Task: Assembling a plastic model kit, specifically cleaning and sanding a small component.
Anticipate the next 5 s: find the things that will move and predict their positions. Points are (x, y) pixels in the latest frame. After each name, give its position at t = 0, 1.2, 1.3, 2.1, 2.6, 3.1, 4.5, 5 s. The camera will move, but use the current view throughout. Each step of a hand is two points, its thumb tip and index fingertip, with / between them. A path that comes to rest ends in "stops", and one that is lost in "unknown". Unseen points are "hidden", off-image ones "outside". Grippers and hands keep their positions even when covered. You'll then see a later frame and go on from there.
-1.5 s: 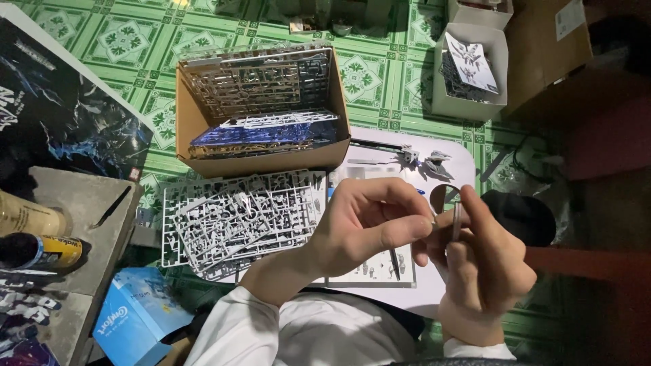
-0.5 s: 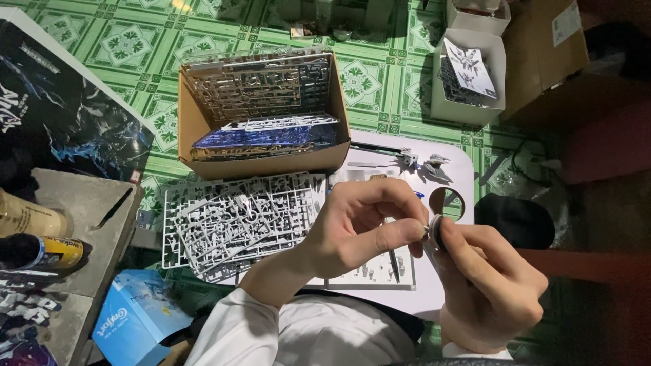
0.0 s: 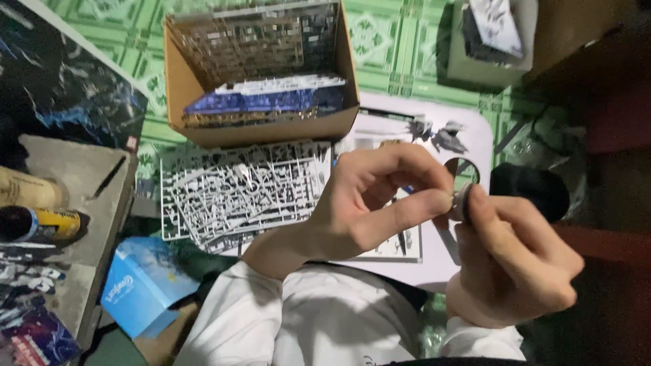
black and grey sanding stick: (464, 204) (476, 200) (470, 198) (473, 200) (457, 186) (455, 182) (473, 172) (479, 189)
tiny grey plastic model part: (453, 201) (451, 189) (452, 189) (450, 192) (447, 184) (445, 175) (450, 163) (448, 161)
left hand: (442, 200)/(448, 196) (441, 193)/(449, 189) (440, 193)/(450, 189) (440, 196)/(444, 193) (440, 187)/(442, 183) (437, 178)/(441, 176) (442, 171)/(448, 170) (438, 167)/(443, 167)
right hand: (464, 215)/(475, 195) (474, 216)/(486, 185) (470, 214)/(481, 186) (472, 206)/(479, 189) (464, 201)/(466, 181) (455, 187)/(461, 173) (469, 192)/(486, 147) (498, 185)/(463, 149)

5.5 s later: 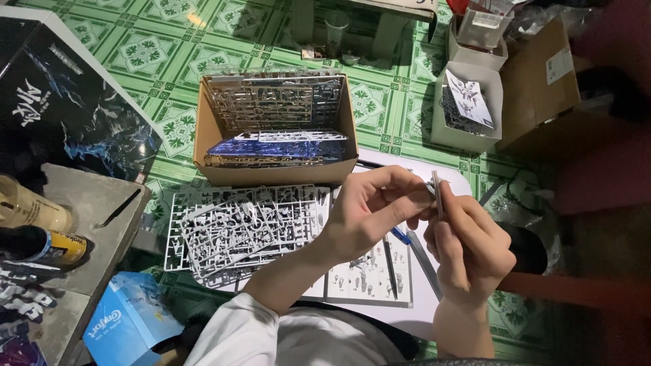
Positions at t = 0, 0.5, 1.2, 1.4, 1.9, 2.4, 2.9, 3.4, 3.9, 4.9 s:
black and grey sanding stick: (439, 206) (435, 202) (430, 201) (430, 201) (430, 200) (504, 251) (453, 277) (496, 278) (479, 252) (496, 256)
tiny grey plastic model part: (432, 199) (427, 195) (421, 188) (422, 190) (424, 190) (433, 221) (437, 227) (440, 234) (443, 238) (441, 232)
left hand: (424, 202)/(429, 198) (419, 198)/(426, 197) (415, 192)/(424, 190) (415, 194)/(421, 190) (417, 193)/(422, 193) (424, 223)/(431, 225) (431, 230)/(436, 232) (432, 233)/(434, 234) (436, 238)/(435, 237) (434, 231)/(435, 230)
right hand: (444, 220)/(445, 189) (437, 217)/(438, 187) (433, 215)/(435, 184) (433, 215)/(434, 185) (435, 216)/(435, 186) (468, 246)/(469, 219) (436, 247)/(447, 230) (457, 262)/(459, 236) (488, 263)/(474, 201) (459, 255)/(458, 228)

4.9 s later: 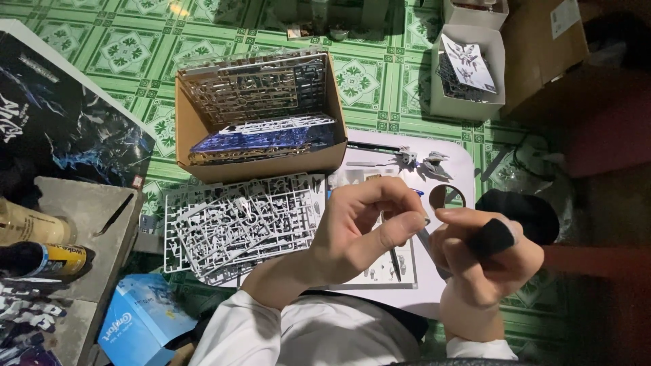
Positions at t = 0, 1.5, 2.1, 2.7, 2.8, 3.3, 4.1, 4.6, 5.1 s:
black and grey sanding stick: (490, 239) (432, 211) (433, 208) (430, 199) (431, 197) (427, 189) (445, 222) (436, 218) (423, 203)
tiny grey plastic model part: (426, 220) (420, 206) (426, 201) (421, 196) (419, 196) (415, 187) (417, 186) (420, 190) (415, 191)
left hand: (418, 220)/(421, 218) (414, 208)/(414, 204) (415, 202)/(417, 194) (406, 196)/(412, 190) (407, 196)/(412, 186) (409, 191)/(409, 179) (409, 189)/(413, 186) (413, 192)/(412, 186) (409, 191)/(408, 182)
right hand: (451, 240)/(448, 212) (436, 231)/(438, 193) (433, 225)/(437, 189) (434, 218)/(433, 181) (436, 216)/(435, 179) (431, 210)/(431, 172) (452, 221)/(444, 181) (449, 218)/(435, 185) (434, 212)/(426, 175)

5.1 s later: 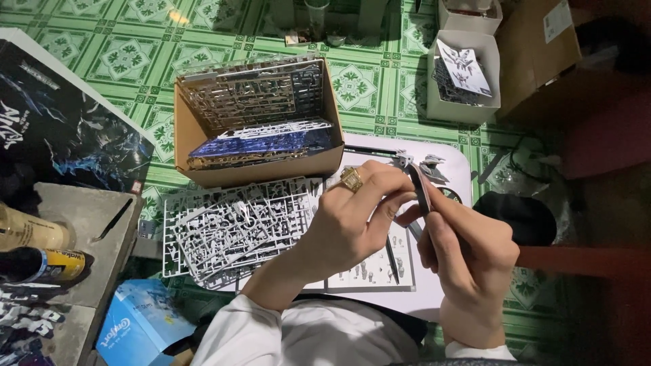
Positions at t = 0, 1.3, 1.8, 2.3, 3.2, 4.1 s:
black and grey sanding stick: (423, 205) (477, 217) (467, 220) (476, 218) (456, 258) (440, 223)
tiny grey plastic model part: (415, 194) (422, 208) (429, 230) (430, 232) (422, 243) (418, 205)
left hand: (409, 194)/(408, 185) (416, 207)/(418, 205) (421, 226)/(431, 226) (424, 231)/(431, 233) (413, 235)/(421, 235) (411, 204)/(414, 206)
right hand: (434, 214)/(425, 178) (481, 224)/(477, 169) (449, 232)/(439, 210) (485, 227)/(460, 176) (473, 253)/(452, 219) (441, 234)/(439, 185)

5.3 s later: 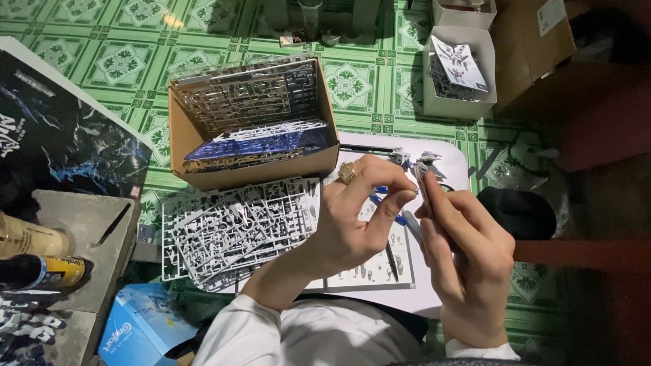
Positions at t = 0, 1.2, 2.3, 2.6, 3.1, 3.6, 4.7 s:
black and grey sanding stick: (425, 201) (427, 209) (432, 197) (436, 200) (428, 202) (487, 215) (467, 221)
tiny grey plastic model part: (416, 192) (415, 203) (431, 208) (426, 203) (425, 207) (424, 213) (409, 210)
left hand: (408, 190)/(407, 187) (408, 204)/(406, 207) (423, 207)/(422, 196) (413, 201)/(417, 195) (411, 200)/(421, 196) (417, 213)/(420, 214) (401, 209)/(402, 214)
right hand: (430, 217)/(428, 177) (434, 230)/(429, 192) (434, 215)/(433, 176) (443, 221)/(434, 178) (436, 220)/(426, 179) (465, 223)/(476, 172) (452, 231)/(461, 169)

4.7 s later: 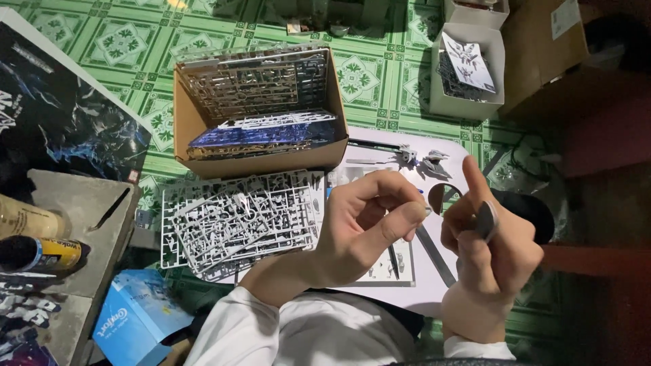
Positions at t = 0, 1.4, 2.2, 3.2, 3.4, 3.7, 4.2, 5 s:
black and grey sanding stick: (484, 224) (510, 224) (498, 219) (511, 202) (512, 202) (507, 198) (472, 230) (460, 248)
tiny grey plastic model part: (427, 209) (402, 177) hidden hidden hidden hidden hidden hidden
tiny grey plastic model part: hidden hidden hidden hidden hidden (381, 227) (414, 229) (429, 220)
left hand: (420, 209)/(419, 213) (396, 180)/(397, 180) (352, 223)/(350, 227) (337, 222)/(342, 235) (340, 225)/(345, 237) (379, 231)/(379, 230) (406, 240)/(408, 223) (422, 234)/(420, 215)
right hand: (468, 233)/(481, 170) (521, 234)/(527, 178) (504, 226)/(497, 171) (511, 214)/(504, 161) (510, 215)/(506, 160) (500, 214)/(499, 166) (473, 241)/(472, 187) (465, 254)/(455, 207)

